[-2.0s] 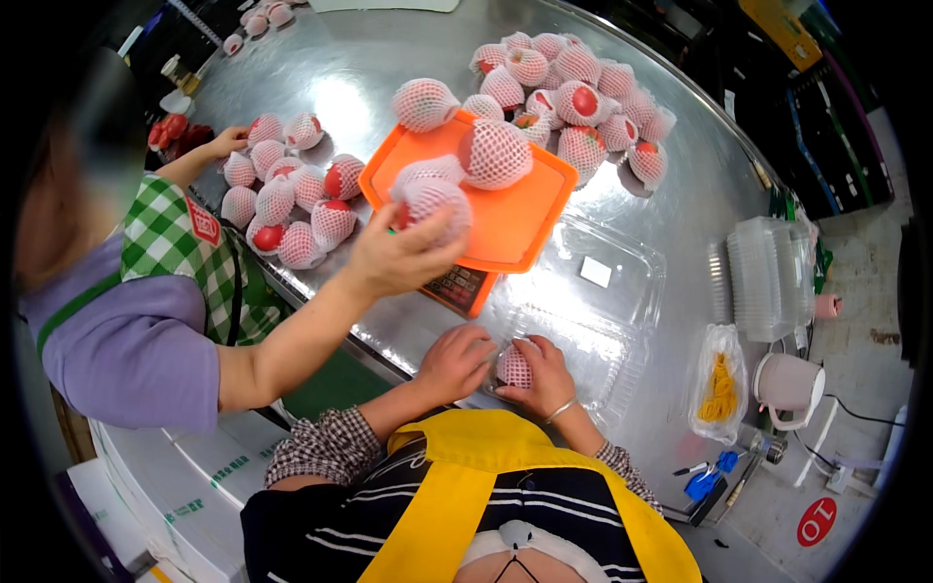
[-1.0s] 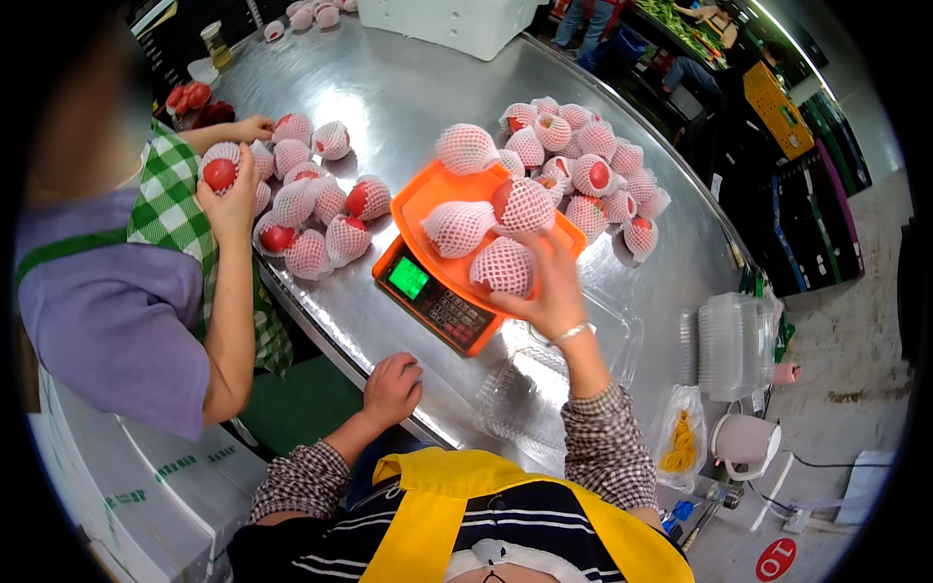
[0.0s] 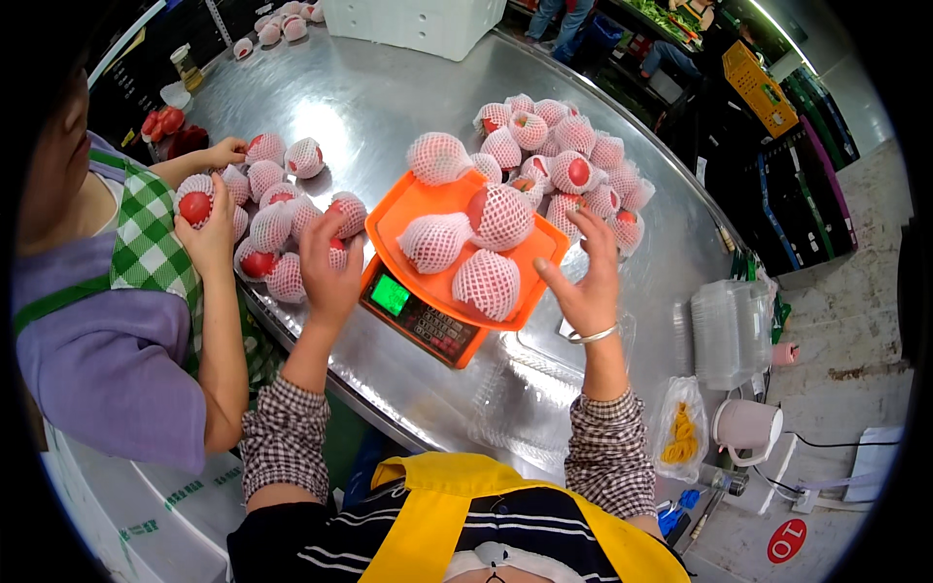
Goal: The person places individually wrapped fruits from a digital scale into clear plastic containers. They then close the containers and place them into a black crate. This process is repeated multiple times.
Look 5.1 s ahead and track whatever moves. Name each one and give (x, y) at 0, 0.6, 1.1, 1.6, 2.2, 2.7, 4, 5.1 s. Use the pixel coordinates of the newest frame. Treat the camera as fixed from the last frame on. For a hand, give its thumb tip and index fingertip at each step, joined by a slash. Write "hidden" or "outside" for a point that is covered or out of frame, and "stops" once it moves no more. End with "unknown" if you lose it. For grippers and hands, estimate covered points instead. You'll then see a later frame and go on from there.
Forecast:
tomato in pink foam net: (487, 284) (537, 294) (576, 411) (587, 428) stops
tomato in pink foam net: (437, 157) (439, 149) (474, 286) (508, 425) stops
tomato in pink foam net: (500, 216) (500, 216) (500, 216) (500, 216) (644, 373) (568, 394) (536, 397) (619, 442)
tomato in pink foam net: (433, 242) (433, 242) (433, 242) (433, 242) (505, 364) (477, 386) (478, 401) (486, 380)
left hand: (360, 248)/(346, 222) (441, 172)/(449, 126) (500, 414)/(541, 401) (474, 306)/(481, 260) (495, 368)/(511, 322) (478, 352)/(497, 367) (486, 376)/(497, 391) (478, 366)/(495, 354)
right hand: (536, 267)/(571, 218) (513, 322)/(552, 273) (555, 425)/(587, 393) (517, 287)/(543, 230) (645, 387)/(656, 342) (567, 407)/(576, 363) (521, 425)/(533, 385) (599, 447)/(635, 428)

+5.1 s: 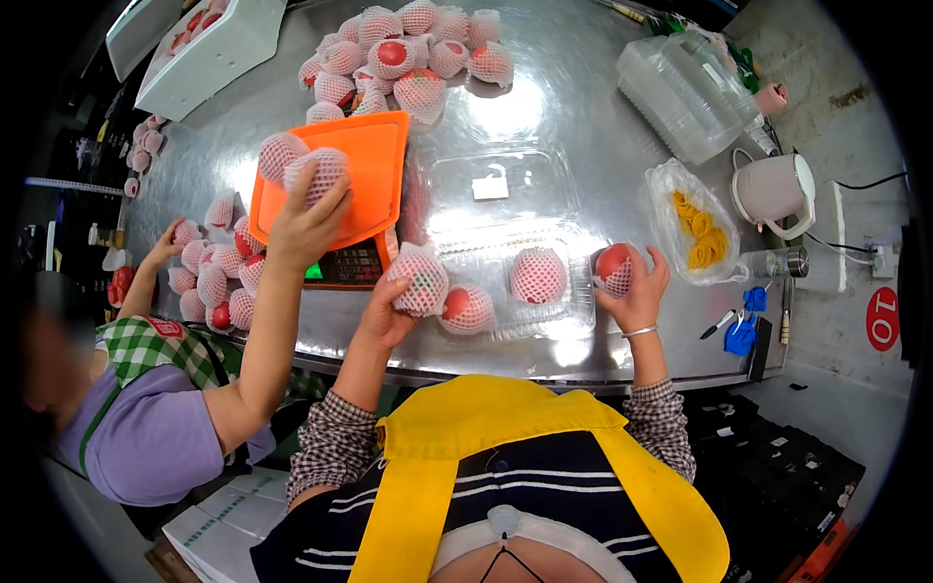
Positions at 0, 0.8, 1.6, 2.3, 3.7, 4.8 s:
tomato in pink foam net: (538, 275) (538, 275) (538, 275) (538, 275) (504, 291) (507, 305)
tomato in pink foam net: (465, 308) (469, 271) (454, 265) stops
tomato in pink foam net: (417, 280) (407, 316) (407, 306) (465, 309) hidden (447, 306)
left hand: (394, 272)/(420, 251) (399, 320)/(407, 288) (385, 307)/(408, 281) (446, 338)/(420, 286) (481, 336)/(485, 294) (495, 333)/(517, 303)
right hand: (601, 285)/(627, 245) (471, 294)/(468, 247) (466, 289)/(448, 277) (475, 327)/(468, 285) (511, 314)/(510, 261) (601, 285)/(631, 239)

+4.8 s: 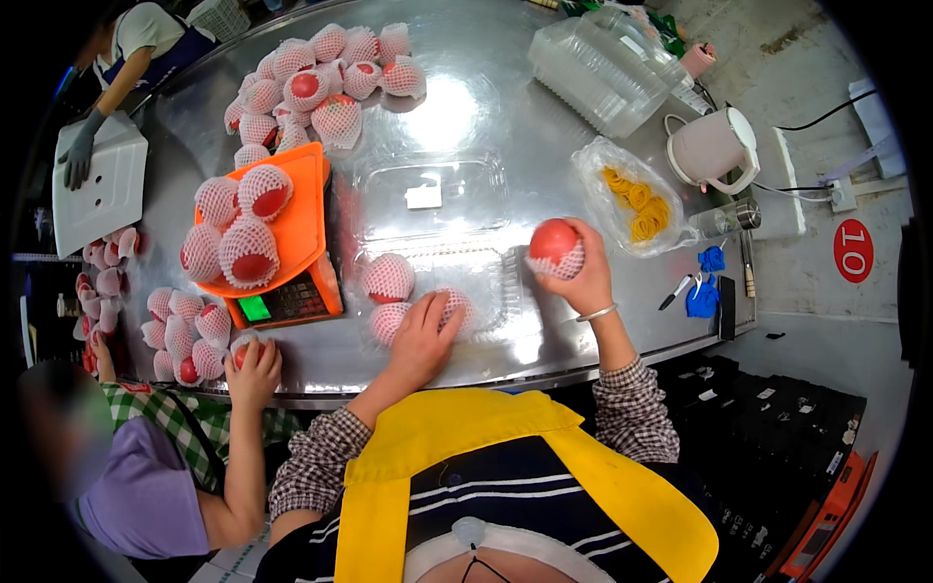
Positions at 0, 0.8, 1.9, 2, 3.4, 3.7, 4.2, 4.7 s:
tomato in pink foam net: (452, 312) (466, 308) (466, 308) (466, 308) (465, 319) (462, 294) hidden hidden
tomato in pink foam net: (388, 277) (388, 277) (388, 277) (388, 277) (420, 317) (407, 318) hidden hidden
tomato in pink foam net: (555, 249) (507, 263) (507, 263) (507, 263) (493, 263) (460, 236) (509, 228) (563, 426)
tomato in pink foam net: (389, 322) (389, 322) (389, 322) (389, 322) (449, 351) (446, 341) hidden hidden
clear plastic clamshell container: (434, 248) (436, 261) (470, 281) (469, 281) (459, 302) (443, 280) (481, 290) (501, 439)
yellow rubber band: hidden hidden hidden hidden (640, 199) (621, 219) (544, 285) hidden
left hand: (444, 342)/(458, 309) (364, 214)/(352, 206) (398, 333)/(400, 338) (398, 332)/(400, 336) (433, 301)/(453, 273) (409, 277)/(441, 249) (469, 261)/(524, 279) (506, 421)/(555, 422)
right hand: (539, 276)/(561, 224) (507, 305)/(525, 245) (549, 315)/(551, 309) (548, 316)/(551, 309) (641, 199)/(642, 201) (624, 210)/(623, 210) (541, 287)/(542, 293) (677, 394)/(657, 365)

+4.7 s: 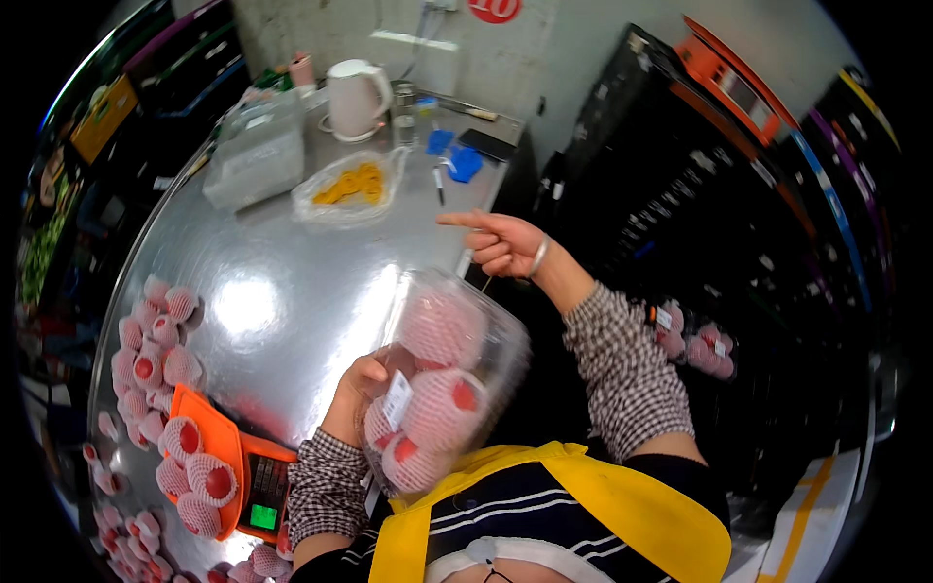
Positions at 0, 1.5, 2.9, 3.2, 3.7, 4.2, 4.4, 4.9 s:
clear plastic clamshell container: (437, 386) (708, 408) hidden hidden hidden hidden hidden hidden
clear plastic clamshell container: hidden hidden (251, 144) (259, 148) (255, 154) (260, 149) (257, 142) (188, 130)
left hand: (398, 369)/(453, 335) (716, 394)/(722, 382) (360, 462)/(350, 465) (354, 473)/(349, 478) stops
right hand: (480, 216)/(446, 226) (693, 423)/(697, 414) (281, 184)/(281, 168) (279, 169)/(279, 163) (272, 169)/(279, 168) (267, 169)/(270, 167) (263, 153)/(266, 151) (219, 126)/(219, 121)

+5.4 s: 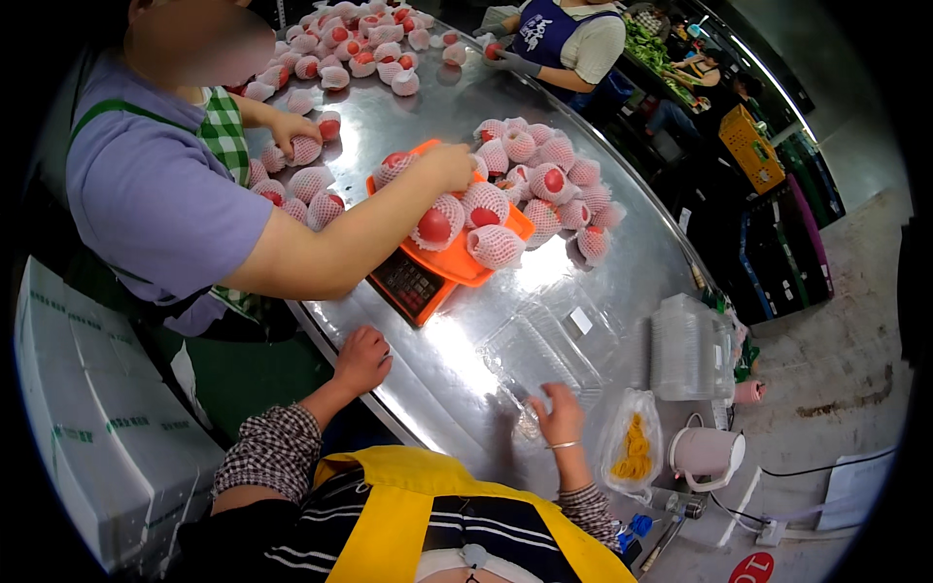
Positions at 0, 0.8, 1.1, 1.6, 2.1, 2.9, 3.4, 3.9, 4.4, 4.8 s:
clear plastic clamshell container: (551, 350) (558, 330) stops
left hand: (388, 360)/(383, 354) (393, 359)/(390, 357) (393, 359)/(390, 357) (393, 361)/(390, 358) (390, 364)/(387, 359) (394, 366)/(391, 361) (388, 278)/(385, 271) (380, 227)/(363, 192) (405, 209)/(422, 163) (414, 206)/(430, 168)
right hand: (532, 399)/(543, 389) (556, 278)/(572, 254) (545, 277)/(559, 252) (524, 273)/(538, 248) (528, 279)/(541, 260) (536, 247)/(549, 228) (501, 201)/(510, 184) (488, 217)/(510, 197) (471, 229)/(475, 189) (469, 231)/(486, 184)

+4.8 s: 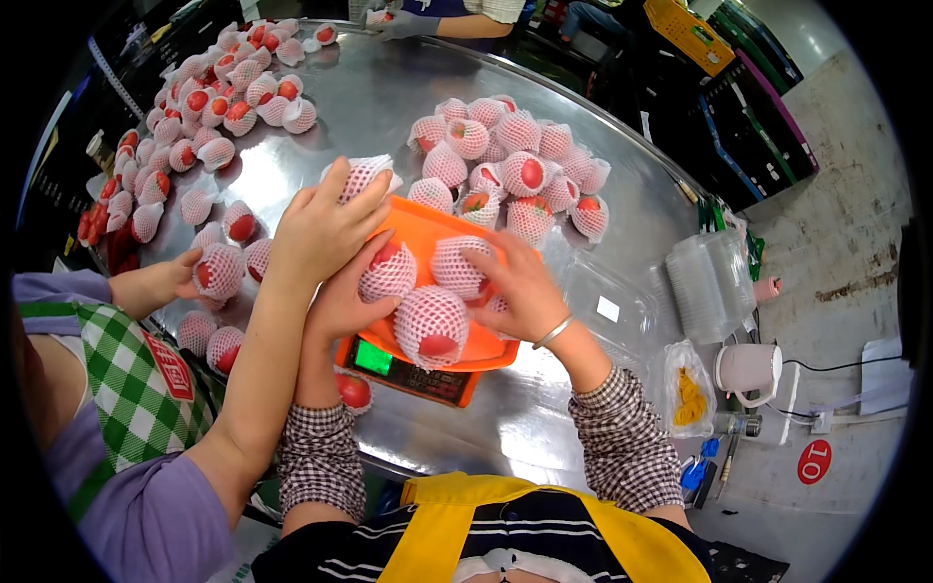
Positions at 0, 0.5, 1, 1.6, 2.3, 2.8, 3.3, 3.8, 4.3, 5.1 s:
large tomato in pink foam net: (432, 325) (432, 325) (432, 325) (430, 319) (409, 366) (377, 448) (401, 455) (386, 451) (390, 451) (385, 433)
tomato in pink foam net: (523, 173) (523, 173) (523, 173) (524, 172) (488, 229) (444, 327) stops
left hand: (396, 301)/(389, 241) (406, 288)/(396, 251) (428, 341)/(409, 281) (439, 349)/(443, 301) (423, 381)/(406, 351) (342, 440)/(379, 418) (367, 446)/(405, 429) (369, 458)/(391, 424) (373, 457)/(395, 426) (393, 452)/(368, 418)
right hand: (475, 304)/(473, 242) (474, 295)/(446, 252) (461, 294)/(431, 248) (512, 200)/(537, 154) (494, 266)/(469, 230) (453, 273)/(421, 245) (457, 366)/(450, 353) (456, 422)/(450, 408) (469, 451)/(457, 434) (540, 373)/(536, 354)

